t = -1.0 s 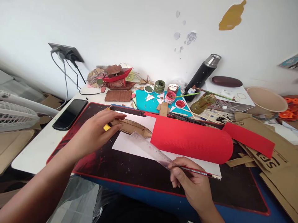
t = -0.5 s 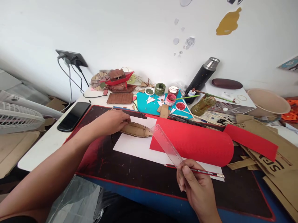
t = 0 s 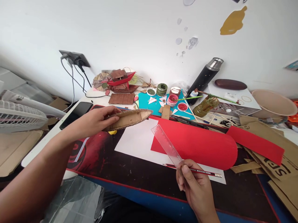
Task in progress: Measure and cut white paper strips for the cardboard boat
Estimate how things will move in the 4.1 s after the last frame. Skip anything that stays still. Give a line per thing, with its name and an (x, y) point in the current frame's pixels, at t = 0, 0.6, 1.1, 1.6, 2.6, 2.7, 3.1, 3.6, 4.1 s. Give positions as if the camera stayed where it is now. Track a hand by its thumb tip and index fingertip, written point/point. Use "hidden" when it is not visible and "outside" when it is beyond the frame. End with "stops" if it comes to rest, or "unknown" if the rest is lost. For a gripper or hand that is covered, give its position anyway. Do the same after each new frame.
brown cardboard boat hull: (128, 119) (136, 126) (140, 131) (140, 132) (132, 127) (119, 112) (123, 103) (132, 106) (130, 106)
clear plastic ruler: (168, 146) (150, 144) (151, 146) (152, 148) (151, 151) (151, 152) (157, 155) stops
red pencil with eraser: (194, 170) (178, 162) (179, 161) (179, 161) (179, 165) (182, 167) (185, 172) stops
left hand: (120, 117)/(120, 117) (127, 128)/(130, 119) (129, 133)/(135, 124) (130, 135)/(134, 123) (124, 129)/(126, 120) (116, 119)/(116, 113) (119, 106)/(117, 107) (127, 103)/(127, 104) (134, 124)/(134, 119)
right hand: (181, 164)/(177, 169) (165, 154)/(164, 167) (165, 155)/(166, 168) (165, 155)/(167, 168) (166, 159)/(167, 172) (170, 162)/(168, 174) (173, 165)/(173, 178) (174, 166)/(173, 176) (175, 166)/(172, 175)

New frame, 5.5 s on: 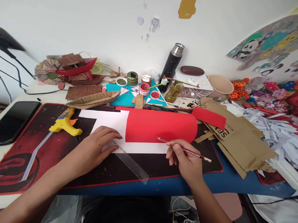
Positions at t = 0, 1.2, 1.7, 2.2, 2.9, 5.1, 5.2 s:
clear plastic ruler: (128, 161) (129, 156) (129, 156) (129, 156) (129, 156) (134, 148) (136, 148)
red pencil with eraser: (185, 150) (165, 143) (167, 152) (166, 152) (165, 152) (162, 167) (165, 165)
left hand: (118, 145)/(121, 139) (117, 124)/(120, 108) (122, 118)/(123, 106) stops
right hand: (175, 142)/(166, 145) (158, 136)/(154, 146) (159, 146)/(153, 156) (155, 146)/(151, 155) (155, 146)/(151, 156) (152, 164)/(149, 164) (155, 161)/(152, 161)

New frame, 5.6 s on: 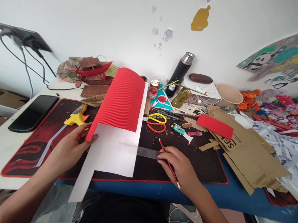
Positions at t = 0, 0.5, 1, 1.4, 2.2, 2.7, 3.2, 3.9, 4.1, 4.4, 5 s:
clear plastic ruler: (142, 152) (138, 154) (142, 150) (144, 158) (144, 165) (147, 165) (148, 165) stops
red pencil with eraser: (169, 164) (164, 165) (166, 161) (168, 164) (172, 173) (172, 169) (174, 166) (176, 165) (177, 165) (174, 163) (168, 155)
large curled red and white corrugated paper sheet: (119, 118) (118, 120) (120, 113) stops
left hand: (101, 134)/(97, 125) (113, 178)/(122, 164) (129, 162)/(132, 146) (123, 171)/(132, 161) (124, 179)/(133, 168) (125, 182)/(135, 169) (126, 183)/(137, 168) (126, 182)/(136, 170) stops
right hand: (161, 158)/(157, 159) (157, 160)/(152, 160) (159, 157)/(154, 157) (162, 159)/(156, 159) (162, 167)/(158, 166) (163, 162)/(158, 163) (164, 160)/(161, 161) (165, 158)/(162, 159) (166, 159)/(161, 158) (163, 158)/(156, 160) (162, 148)/(155, 158)

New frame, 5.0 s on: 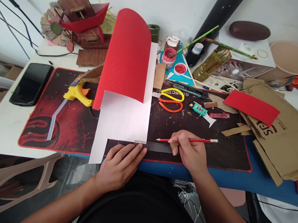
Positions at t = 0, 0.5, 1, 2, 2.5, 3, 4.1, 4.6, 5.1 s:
clear plastic ruler: (161, 147) (161, 147) (151, 147) (161, 148) (161, 148) (161, 148) (160, 148) (157, 148) (158, 142)
red pencil with eraser: (188, 141) (188, 140) (169, 144) (158, 142) (159, 141) (158, 142) (162, 140) (178, 146) (178, 137)
left hand: (137, 161)/(145, 150) (137, 161)/(145, 150) (137, 160)/(145, 151) (137, 161)/(146, 151) (137, 161)/(146, 151) (137, 161)/(146, 151) (137, 161)/(146, 151) (139, 161)/(147, 151) (148, 158)/(149, 144)
right hand: (179, 132)/(170, 142) (179, 131)/(169, 141) (154, 139)/(147, 147) (145, 135)/(140, 147) (146, 135)/(141, 147) (145, 135)/(141, 147) (150, 133)/(143, 145) (166, 137)/(158, 147) (167, 129)/(159, 139)

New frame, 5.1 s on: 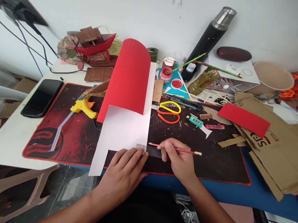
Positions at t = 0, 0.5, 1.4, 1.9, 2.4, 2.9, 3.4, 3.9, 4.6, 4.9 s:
clear plastic ruler: (157, 153) (159, 139) (157, 134) (157, 138) (159, 139) (159, 140) (157, 140) (160, 139) stops
red pencil with eraser: (176, 149) (177, 131) (177, 125) (177, 132) (179, 135) (179, 135) (173, 135) (159, 133) stops
left hand: (147, 170)/(148, 155) (150, 154)/(148, 139) (146, 149)/(147, 137) (145, 151)/(146, 140) (144, 151)/(148, 141) stops
right hand: (165, 140)/(158, 150) (167, 122)/(160, 131) (168, 117)/(162, 127) (168, 124)/(161, 132) (170, 126)/(163, 135) (168, 127)/(162, 135) (160, 127)/(154, 137) (147, 127)/(144, 137) stops

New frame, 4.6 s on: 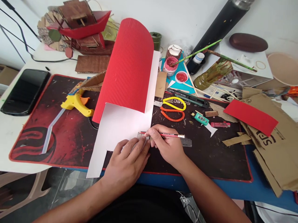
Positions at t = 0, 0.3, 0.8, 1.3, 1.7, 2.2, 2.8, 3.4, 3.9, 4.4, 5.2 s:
clear plastic ruler: (164, 139) (164, 139) (164, 139) (164, 139) (164, 139) (157, 144) (157, 150) (162, 138) (162, 136) (162, 135) (159, 135)
red pencil with eraser: (162, 134) (163, 134) (163, 134) (163, 134) (165, 134) (177, 138) (178, 145) (185, 133) (184, 131) (184, 132) (170, 129)
large curled red and white corrugated paper sheet: (126, 92) (126, 92) (126, 92) (126, 92) (126, 92) (126, 101) (124, 107) (125, 104) stops
left hand: (146, 153)/(151, 143) (146, 152)/(151, 142) (147, 152)/(150, 142) (146, 153)/(151, 142) (147, 152)/(150, 142) (145, 158)/(150, 147) (148, 171)/(147, 153) (154, 156)/(150, 138) (152, 154)/(150, 137) stops
right hand: (148, 128)/(144, 138) (149, 128)/(145, 138) (149, 127)/(146, 138) (149, 128)/(146, 137) (153, 127)/(149, 139) (167, 128)/(159, 139) (168, 135)/(159, 146) (175, 123)/(167, 133) (174, 121)/(166, 131) (174, 121)/(166, 131) (158, 120)/(151, 131)

